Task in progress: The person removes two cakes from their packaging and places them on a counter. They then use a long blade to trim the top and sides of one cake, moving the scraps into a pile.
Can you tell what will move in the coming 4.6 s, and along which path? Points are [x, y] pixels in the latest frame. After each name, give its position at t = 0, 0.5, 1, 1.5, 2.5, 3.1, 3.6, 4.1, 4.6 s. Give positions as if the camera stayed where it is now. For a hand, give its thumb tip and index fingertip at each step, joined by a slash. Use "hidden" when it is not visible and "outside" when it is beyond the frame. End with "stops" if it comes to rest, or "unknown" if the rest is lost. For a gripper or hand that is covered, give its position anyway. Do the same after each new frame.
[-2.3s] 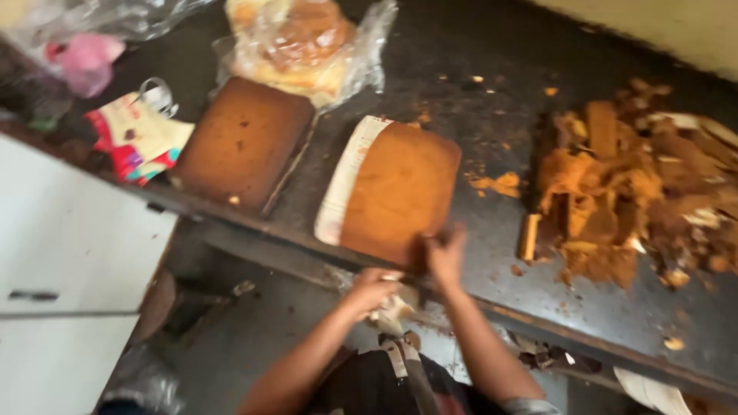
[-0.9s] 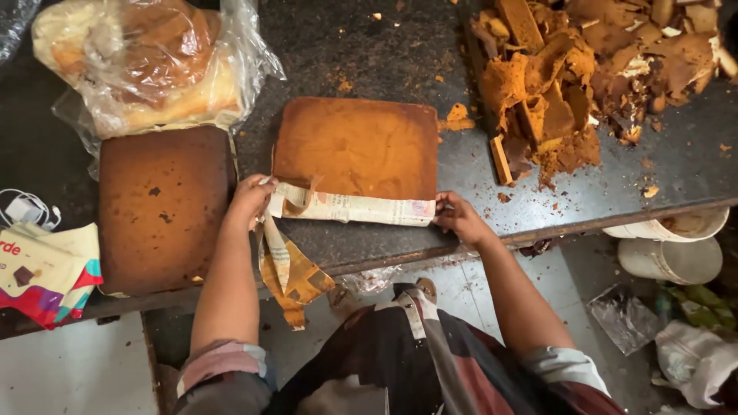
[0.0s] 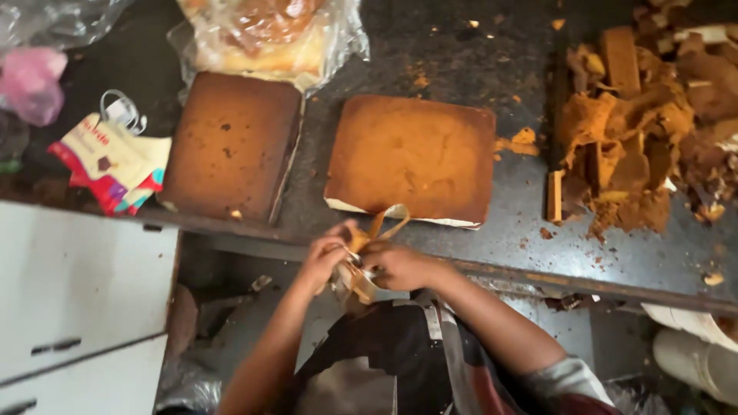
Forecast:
newspaper cake lining: [360, 263] [329, 279] [357, 269] [264, 266] [342, 251] [361, 263] [457, 282] [586, 365] outside
left hand: [341, 248]/[343, 247] [317, 259]/[319, 251] [363, 244]/[367, 250] [250, 259]/[256, 261] [337, 237]/[339, 220] [355, 244]/[358, 225] [452, 250]/[456, 245] [606, 325]/[590, 333] outside
right hand: [379, 280]/[368, 271] [434, 229]/[435, 221] [386, 278]/[382, 265] [437, 240]/[442, 235] [484, 241]/[487, 234] [483, 228]/[484, 225] [480, 271]/[476, 262] [623, 400]/[598, 361] outside

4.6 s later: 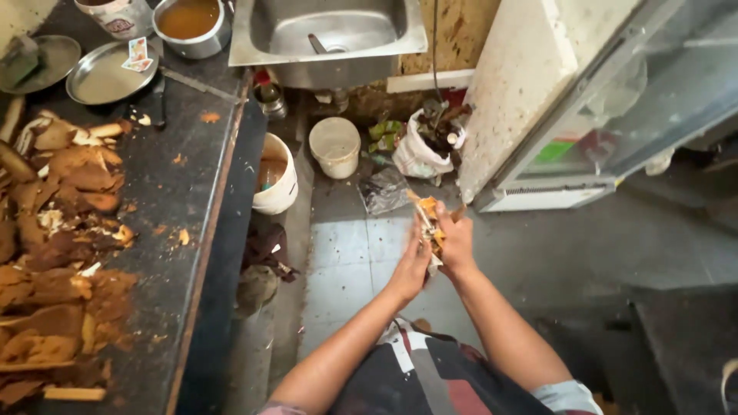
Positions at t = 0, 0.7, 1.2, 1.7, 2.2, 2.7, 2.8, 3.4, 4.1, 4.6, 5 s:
newspaper cake lining: [430, 228] [441, 149] [447, 103] hidden hidden hidden hidden hidden hidden hidden hidden
long knife with wooden handle: [40, 392] [40, 392] [40, 392] [40, 392] [40, 392] [40, 392] [67, 398] outside outside outside outside
left hand: [429, 243]/[421, 222] [453, 149]/[434, 100] [439, 122]/[427, 92] [444, 74]/[409, 63] [307, 333]/[292, 317] outside/[276, 404] outside outside outside outside unknown
right hand: [440, 206]/[430, 218] [449, 152]/[441, 128] [458, 110]/[441, 92] [430, 86]/[416, 96] [346, 329]/[300, 335] [176, 380]/[151, 367] [155, 367]/[123, 357] [152, 383]/[156, 381] [166, 377]/[189, 378] [148, 390]/[173, 387] [182, 386]/[204, 384]

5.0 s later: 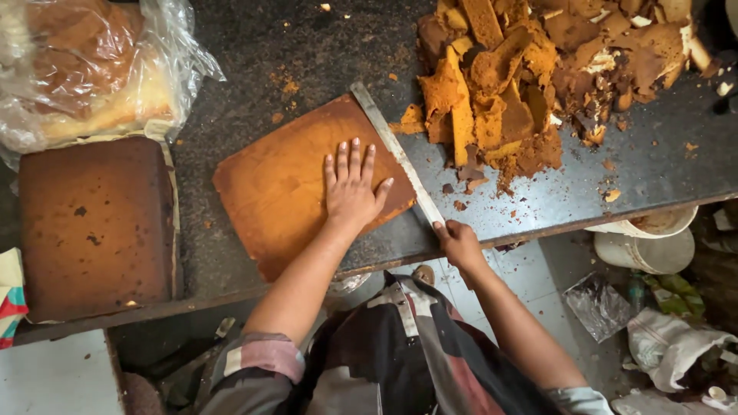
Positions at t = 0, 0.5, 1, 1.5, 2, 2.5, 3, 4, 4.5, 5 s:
golden-brown rectangular cake: [314, 183] [315, 187] [315, 185] [318, 175] [319, 177] [319, 169] [317, 169] [303, 178] stops
long knife with wooden handle: [409, 179] [420, 213] [417, 224] [409, 177] [386, 178] [397, 181] [377, 190] [372, 229] [353, 232] [381, 194]
right hand: [435, 222]/[439, 239] [441, 250]/[446, 269] [443, 260]/[448, 278] [437, 227]/[441, 242] [419, 223]/[427, 238] [430, 232]/[436, 248] [410, 235]/[418, 247] [407, 266]/[418, 279] [390, 262]/[403, 274] [411, 243]/[415, 258]

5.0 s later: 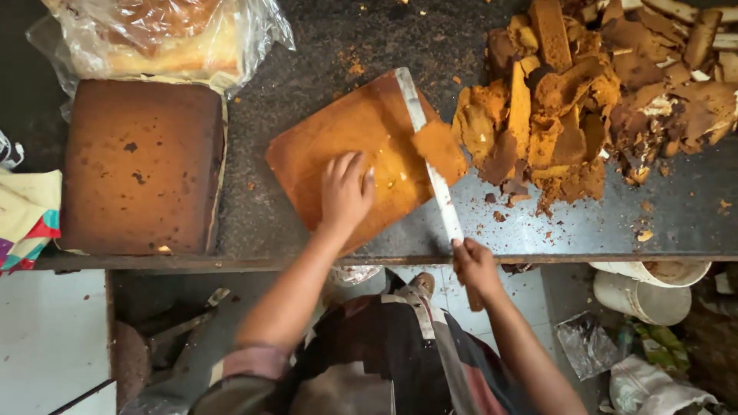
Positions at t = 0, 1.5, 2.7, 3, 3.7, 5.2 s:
golden-brown rectangular cake: [363, 159] [364, 155] [373, 148] [370, 148] [355, 151] [397, 151]
long knife with wooden handle: [438, 188] [383, 213] [356, 219] [334, 222] [350, 220] [440, 202]
left hand: [375, 175]/[364, 154] [368, 221]/[346, 186] [377, 214]/[359, 181] [373, 213]/[358, 180] [293, 209]/[275, 191] [389, 204]/[338, 177]
right hand: [453, 242]/[453, 258] [421, 263]/[430, 273] [399, 264]/[411, 271] [382, 265]/[393, 269] [402, 252]/[412, 253] [448, 240]/[451, 247]

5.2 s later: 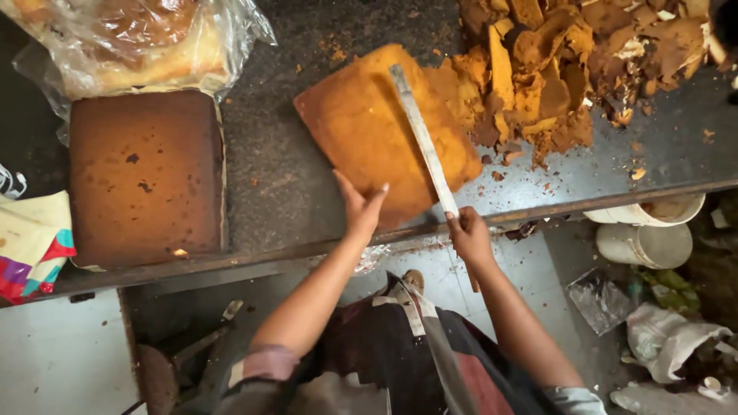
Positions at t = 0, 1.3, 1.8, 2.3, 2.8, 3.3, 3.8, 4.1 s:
golden-brown rectangular cake: [386, 133] [394, 124] [389, 125] [388, 124] [390, 123] [390, 123] [390, 123] [404, 125]
long knife with wooden handle: [436, 175] [412, 201] [389, 200] [384, 214] [481, 172] [494, 167] [485, 156] [484, 143]
left hand: [386, 184]/[333, 166] [420, 188]/[408, 151] [416, 188]/[405, 152] [418, 187]/[405, 152] [397, 201]/[390, 192] [396, 225]/[393, 224] [344, 232]/[333, 228] [339, 105]/[315, 87]
right hand: [449, 211]/[453, 217] [436, 246]/[445, 246] [420, 246]/[430, 244] [417, 257]/[428, 257] [485, 205]/[486, 219] [498, 184]/[492, 197] [477, 197]/[481, 198] [466, 193]/[471, 194]

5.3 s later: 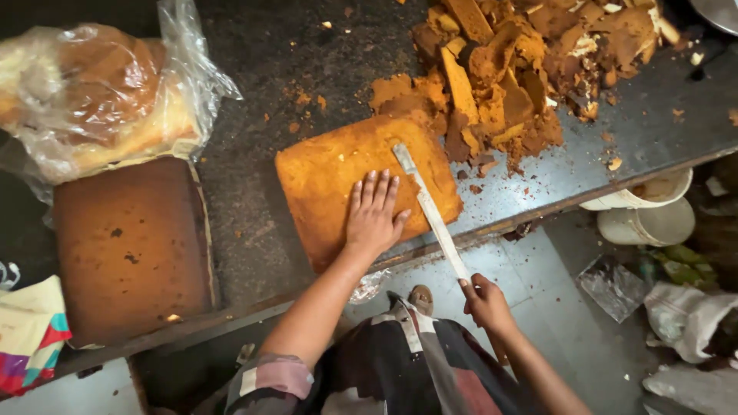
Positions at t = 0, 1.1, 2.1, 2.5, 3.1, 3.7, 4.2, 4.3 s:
golden-brown rectangular cake: [367, 188] [355, 194] [360, 180] [348, 186] [351, 192] stops
long knife with wooden handle: [450, 251] [401, 252] [362, 244] [379, 273] [422, 230] [427, 193] [368, 254] [348, 242]
left hand: [408, 210]/[393, 177] [370, 232]/[348, 202] [347, 250]/[319, 221] [338, 261]/[310, 230] [334, 255]/[306, 224] [315, 244]/[295, 232] [289, 242]/[296, 226] [285, 245]/[297, 228]
right hand: [459, 274]/[464, 287] [414, 273]/[422, 282] [399, 272]/[408, 275] [416, 301]/[428, 306] [431, 249]/[436, 260] [438, 231]/[445, 234] [384, 277]/[393, 283] [373, 272]/[379, 273]

